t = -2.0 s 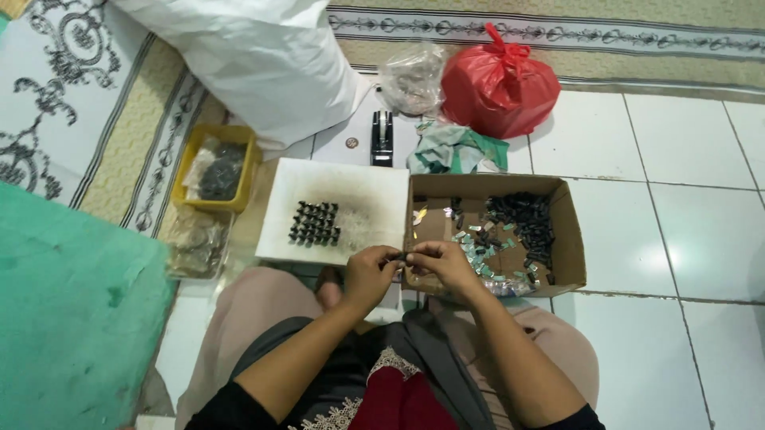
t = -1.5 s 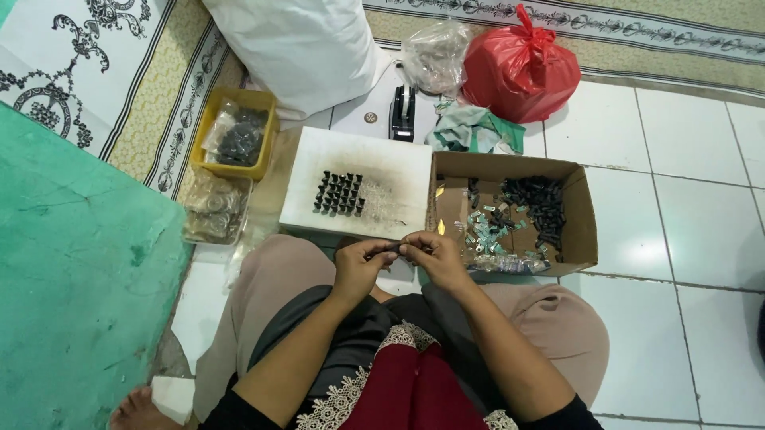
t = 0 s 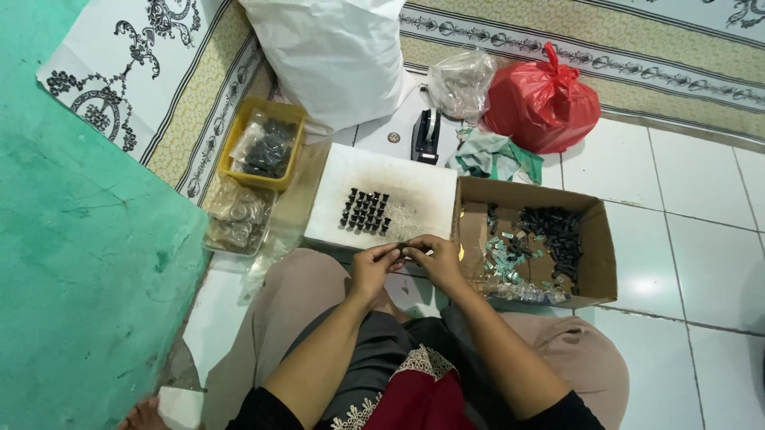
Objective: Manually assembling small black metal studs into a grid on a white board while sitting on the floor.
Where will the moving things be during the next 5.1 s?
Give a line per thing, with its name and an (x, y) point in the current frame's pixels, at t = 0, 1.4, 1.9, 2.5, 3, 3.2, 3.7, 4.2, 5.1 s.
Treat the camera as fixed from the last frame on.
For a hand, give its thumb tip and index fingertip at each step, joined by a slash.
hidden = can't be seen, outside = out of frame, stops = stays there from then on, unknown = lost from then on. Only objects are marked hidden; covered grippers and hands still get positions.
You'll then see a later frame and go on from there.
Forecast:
small black stud: (403, 247) (395, 213) stops
small black stud: hidden hidden hidden hidden hidden hidden (532, 233) (450, 250) (407, 251)
slim black metal piece: (392, 251) (393, 251) (412, 270) (493, 260) (497, 248) (498, 244) (502, 233) (436, 256) (402, 257)
left hand: (399, 252)/(396, 244) (402, 252)/(400, 245) (424, 273)/(424, 264) (499, 261)/(504, 256) (517, 243)/(522, 237) (507, 243)/(511, 242) (515, 242)/(508, 231) (438, 261)/(433, 252) (406, 256)/(404, 248)
right hand: (404, 248)/(407, 243) (398, 217)/(395, 209) (512, 233)/(507, 222) (533, 244)/(530, 239) (529, 241)/(525, 243) (531, 241)/(528, 244) (539, 236)/(537, 235) (460, 251)/(459, 247) (415, 251)/(414, 246)

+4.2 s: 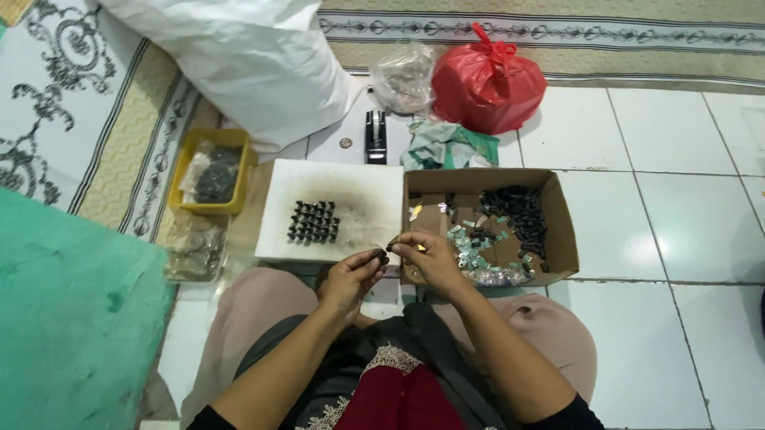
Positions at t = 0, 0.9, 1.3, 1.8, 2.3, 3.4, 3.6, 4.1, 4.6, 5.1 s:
small black stud: (390, 247) (355, 254) (357, 252) (357, 246) (352, 212) (340, 215) stops
slim black metal piece: (379, 256) (353, 261) (353, 259) (352, 255) (361, 254) (371, 268) (393, 263) (469, 232) (460, 227) (451, 221)
left hand: (379, 261)/(378, 251) (355, 259)/(355, 252) (355, 259)/(356, 253) (355, 251)/(356, 245) (370, 255)/(366, 249) (383, 269)/(382, 258) (403, 264)/(404, 254) (469, 233)/(472, 228) (479, 234)/(480, 234) (462, 227)/(457, 215)
right hand: (393, 248)/(393, 243) (355, 254)/(354, 249) (352, 256)/(354, 253) (353, 249)/(357, 239) (355, 212)/(355, 206) (477, 204)/(475, 195) (520, 218)/(520, 210) (498, 218)/(495, 210) (491, 217)/(490, 216) (489, 207)/(489, 204)

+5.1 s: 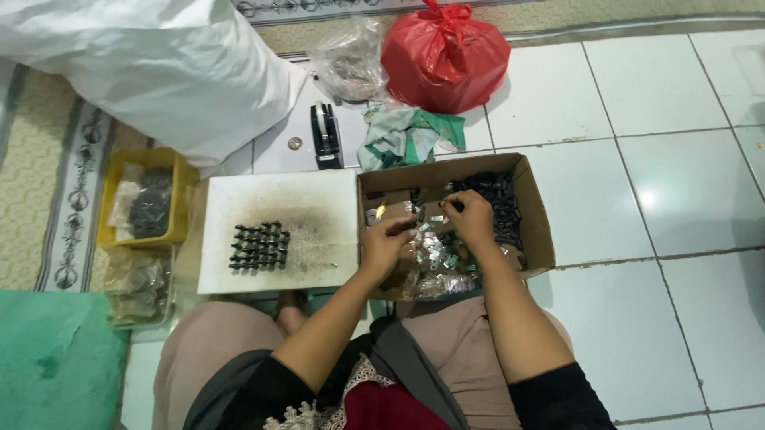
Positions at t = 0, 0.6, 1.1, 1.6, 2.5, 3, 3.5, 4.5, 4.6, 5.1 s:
small black stud: (443, 203) (325, 281) (304, 299) (301, 290) (297, 229) (281, 225) (285, 224) (280, 227) stops
slim black metal piece: (404, 226) (317, 284) (300, 301) (298, 293) (307, 281) (308, 281) (309, 283) (361, 280) (380, 268) (428, 232)
left hand: (416, 231)/(411, 218) (332, 294)/(323, 280) (308, 301)/(303, 293) (308, 295)/(304, 286) (315, 280)/(313, 269) (315, 280)/(314, 272) (315, 281)/(316, 273) (367, 280)/(373, 272) (385, 269)/(392, 263) (431, 236)/(432, 227)
right hand: (447, 202)/(447, 198) (326, 280)/(331, 275) (303, 296)/(307, 293) (302, 293)/(304, 292) (306, 228)/(306, 221) (289, 225)/(288, 220) (294, 229)/(292, 220) (465, 219)/(465, 210) (460, 219)/(457, 210) (453, 213)/(452, 212)

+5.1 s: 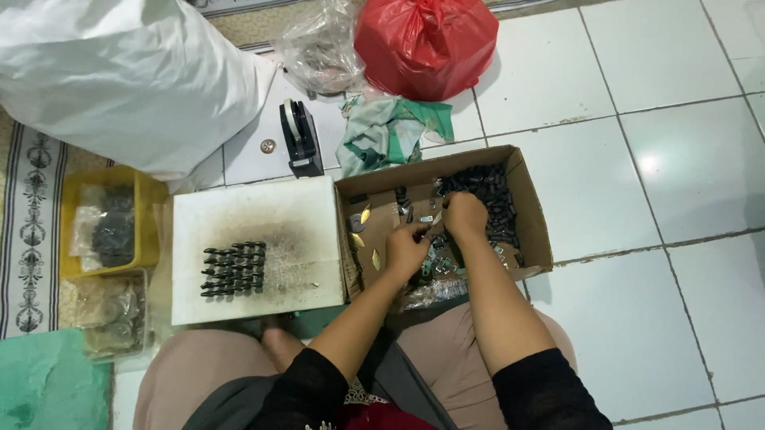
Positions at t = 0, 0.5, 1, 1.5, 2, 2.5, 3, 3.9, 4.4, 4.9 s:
small black stud: hidden (399, 213) (303, 317) (280, 310) (258, 277) stops
slim black metal piece: (421, 232) (392, 226) (293, 324) (271, 317) (266, 297) (265, 300) (264, 301) (295, 331) (342, 306) (415, 224)
left hand: (425, 237)/(426, 226) (402, 225)/(393, 214) (303, 324)/(300, 315) (280, 315)/(278, 306) (268, 303)/(266, 288) (266, 305)/(266, 292) (263, 306)/(262, 292) (304, 327)/(307, 317) (355, 305)/(357, 297) (420, 227)/(421, 219)
right hand: (448, 208)/(447, 207) (402, 217)/(402, 204) (308, 319)/(309, 310) (287, 309)/(289, 303) (268, 273)/(269, 268) (271, 274)/(271, 267) (269, 275)/(272, 265) (387, 232)/(390, 223) (459, 206)/(456, 199) (445, 197)/(446, 189)

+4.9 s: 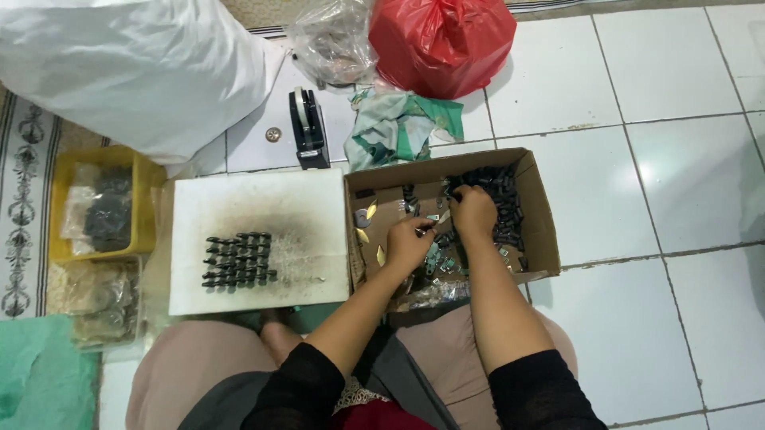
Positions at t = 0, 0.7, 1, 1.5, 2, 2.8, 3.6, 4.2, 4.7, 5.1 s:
small black stud: hidden hidden hidden (447, 207) (399, 235) (276, 305) (272, 309) (272, 269) (258, 267) (263, 265)
slim black metal piece: (424, 227) (412, 222) (412, 237) (355, 328) (283, 305) stops
left hand: (430, 230)/(431, 221) (417, 217)/(417, 212) (432, 237)/(418, 226) (365, 334)/(358, 319) (302, 309)/(293, 296) (294, 303)/(289, 291) (293, 301)/(289, 289) (283, 296)/(280, 286) (292, 295)/(292, 287) (290, 299)/(289, 290)
right hand: (454, 201)/(456, 193) (419, 224)/(419, 215) (438, 204)/(438, 197) (447, 211)/(451, 206) (406, 233)/(406, 226) (294, 286)/(299, 282) (289, 297)/(290, 290) (290, 259)/(291, 251) (278, 261)/(275, 253) (282, 260)/(280, 250)

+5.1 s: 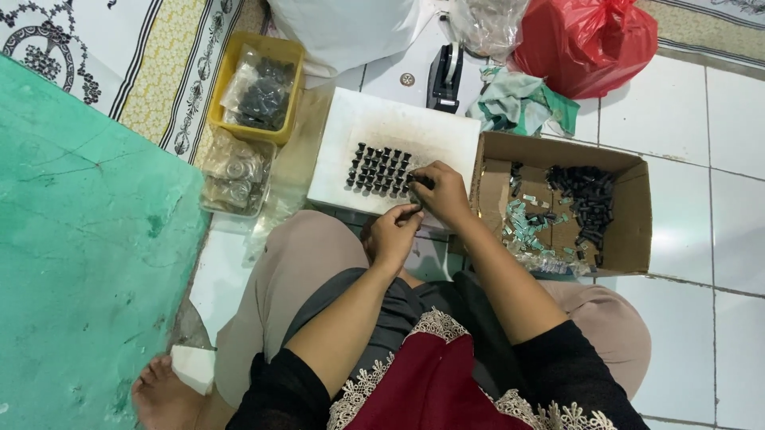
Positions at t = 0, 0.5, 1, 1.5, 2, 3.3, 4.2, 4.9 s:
slim black metal piece: (409, 214) (408, 215) (408, 215) (408, 216) (408, 215) (446, 234) (522, 206) (516, 190)
left hand: (421, 215)/(418, 208) (421, 214)/(419, 209) (421, 217)/(419, 210) (421, 218)/(420, 210) (421, 219)/(419, 209) (449, 239)/(452, 229) (529, 209)/(528, 202) (533, 189)/(524, 181)
right hand: (414, 183)/(414, 174) (413, 183)/(412, 177) (415, 187)/(413, 178) (417, 188)/(414, 178) (418, 186)/(412, 178) (515, 187)/(512, 177) (551, 206)/(550, 206) (534, 187)/(536, 181)

